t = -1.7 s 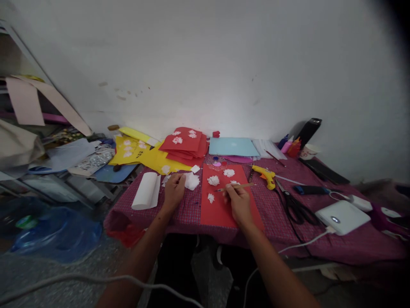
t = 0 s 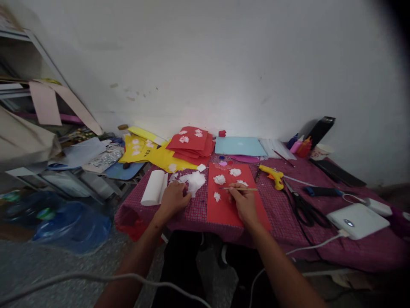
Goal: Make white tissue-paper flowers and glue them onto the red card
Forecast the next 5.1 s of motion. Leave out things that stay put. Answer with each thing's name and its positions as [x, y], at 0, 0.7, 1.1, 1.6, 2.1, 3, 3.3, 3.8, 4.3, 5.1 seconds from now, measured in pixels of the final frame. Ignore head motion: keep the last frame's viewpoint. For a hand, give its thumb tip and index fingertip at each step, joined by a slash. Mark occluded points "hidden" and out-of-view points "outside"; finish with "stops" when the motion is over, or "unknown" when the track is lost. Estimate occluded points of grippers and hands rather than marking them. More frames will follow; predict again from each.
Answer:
white tissue square: [191, 193] [190, 195] [189, 194] [213, 188] [213, 189] [216, 192] [218, 194] [219, 194] [219, 194] [211, 187]
left hand: [189, 193]/[187, 194] [188, 201]/[189, 197] [187, 195]/[187, 199] [213, 187]/[210, 188] [212, 188]/[208, 189] [213, 190]/[212, 189] [216, 193]/[216, 192] [217, 193]/[217, 194] [217, 193]/[217, 193] [211, 188]/[211, 187]
right hand: [230, 187]/[230, 189] [230, 188]/[230, 190] [230, 187]/[230, 189] [235, 188]/[234, 187] [225, 193]/[224, 192] [226, 192]/[224, 191] [229, 188]/[226, 190] [228, 188]/[226, 193] [227, 188]/[225, 194] [237, 183]/[236, 187]

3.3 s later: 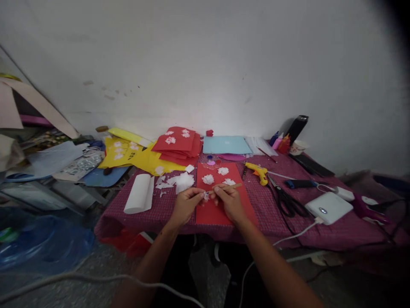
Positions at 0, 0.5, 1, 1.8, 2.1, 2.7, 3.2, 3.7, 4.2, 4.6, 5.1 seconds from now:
thin wooden stick: [226, 188] [225, 189] [223, 188] [234, 184] [234, 185] [232, 185] [231, 185] [232, 185] [231, 185] [230, 187] [226, 189]
white tissue square: [206, 195] [207, 195] [207, 195] [199, 188] hidden hidden hidden hidden hidden hidden hidden
white tissue square: hidden hidden hidden hidden hidden hidden hidden [181, 191] [183, 190] [200, 191] [202, 193]
left hand: [204, 194]/[204, 193] [205, 194]/[206, 194] [205, 194]/[206, 194] [199, 190]/[199, 188] [202, 189]/[204, 190] [178, 197]/[182, 195] [179, 196]/[179, 191] [180, 195]/[179, 192] [177, 190]/[178, 194] [196, 192]/[194, 195] [199, 193]/[197, 196]
right hand: [216, 189]/[213, 190] [216, 188]/[214, 193] [214, 189]/[213, 194] [225, 182]/[224, 187] [224, 182]/[223, 188] [223, 183]/[222, 189] [222, 183]/[221, 188] [222, 183]/[221, 189] [222, 184]/[221, 189] [223, 186]/[221, 188] [217, 189]/[214, 192]

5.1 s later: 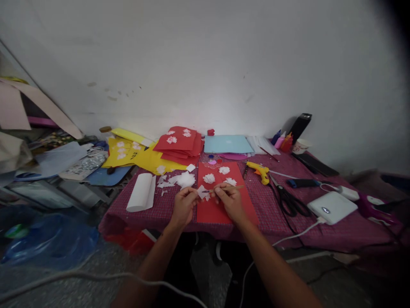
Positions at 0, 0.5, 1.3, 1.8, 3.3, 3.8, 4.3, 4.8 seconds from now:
white tissue square: hidden hidden hidden hidden [186, 190] [198, 190] [200, 189] [202, 191]
left hand: [200, 192]/[198, 195] [205, 194]/[204, 192] [205, 195]/[206, 193] [206, 195]/[206, 194] [189, 196]/[186, 188] [196, 189]/[197, 190] [201, 190]/[201, 191] [200, 195]/[201, 189]

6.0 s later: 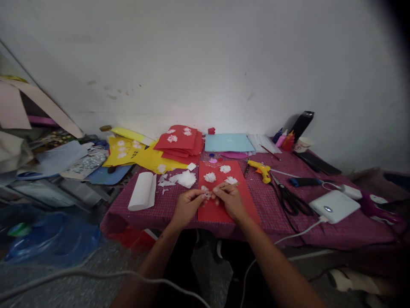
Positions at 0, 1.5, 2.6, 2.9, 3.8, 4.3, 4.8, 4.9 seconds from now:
left hand: [206, 195]/[208, 194] [202, 195]/[205, 193] [180, 184]/[184, 178] [186, 184]/[187, 180] [185, 182]/[186, 186] [187, 183]/[186, 178] stops
right hand: [215, 189]/[214, 193] [222, 183]/[221, 188] [218, 184]/[218, 189] stops

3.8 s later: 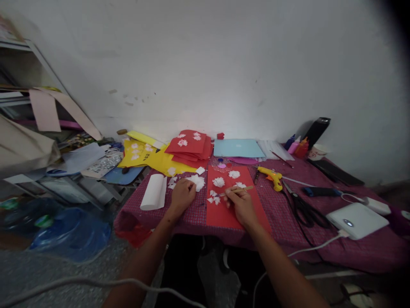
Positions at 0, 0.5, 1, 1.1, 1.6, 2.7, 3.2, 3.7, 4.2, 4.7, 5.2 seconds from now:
white tissue square: hidden hidden hidden hidden hidden [198, 186] [211, 191] [211, 195] [213, 194] [215, 196] [217, 197]
left hand: [194, 185]/[195, 189] [196, 187]/[195, 181] [193, 186]/[194, 183] [193, 186]/[194, 183] [193, 189]/[194, 178] [199, 185]/[198, 186] [209, 191]/[208, 192] [208, 196]/[208, 191] [212, 196]/[213, 194] [215, 198]/[216, 196] [215, 198]/[217, 198]

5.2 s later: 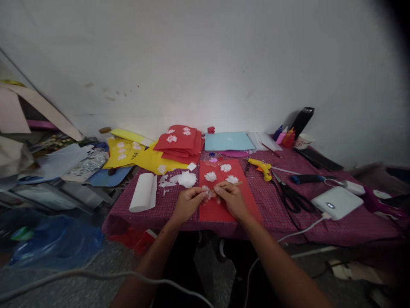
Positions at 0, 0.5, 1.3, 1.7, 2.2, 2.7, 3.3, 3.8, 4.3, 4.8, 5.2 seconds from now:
thin wooden stick: [225, 187] [225, 187] [231, 184] [230, 184] [229, 183] [230, 184] [228, 184] [229, 184] [227, 185] [228, 184] [233, 181]
white tissue square: hidden hidden hidden hidden hidden hidden hidden [182, 167] [183, 171] [185, 170] [198, 172]
left hand: [206, 193]/[209, 193] [207, 194]/[208, 193] [201, 190]/[205, 189] [183, 185]/[186, 182] [190, 183]/[192, 181] [185, 181]/[188, 179] [185, 174]/[190, 173] [181, 170]/[186, 166] [180, 173]/[182, 175] [184, 171]/[182, 173] [197, 172]/[194, 172]
right hand: [216, 189]/[215, 191] [215, 187]/[215, 192] [222, 181]/[220, 188] [221, 182]/[220, 188] [220, 182]/[220, 188] [221, 182]/[220, 187] [220, 182]/[219, 188] [220, 183]/[219, 188] [219, 183]/[219, 189] [219, 183]/[219, 189] [225, 178]/[225, 182]

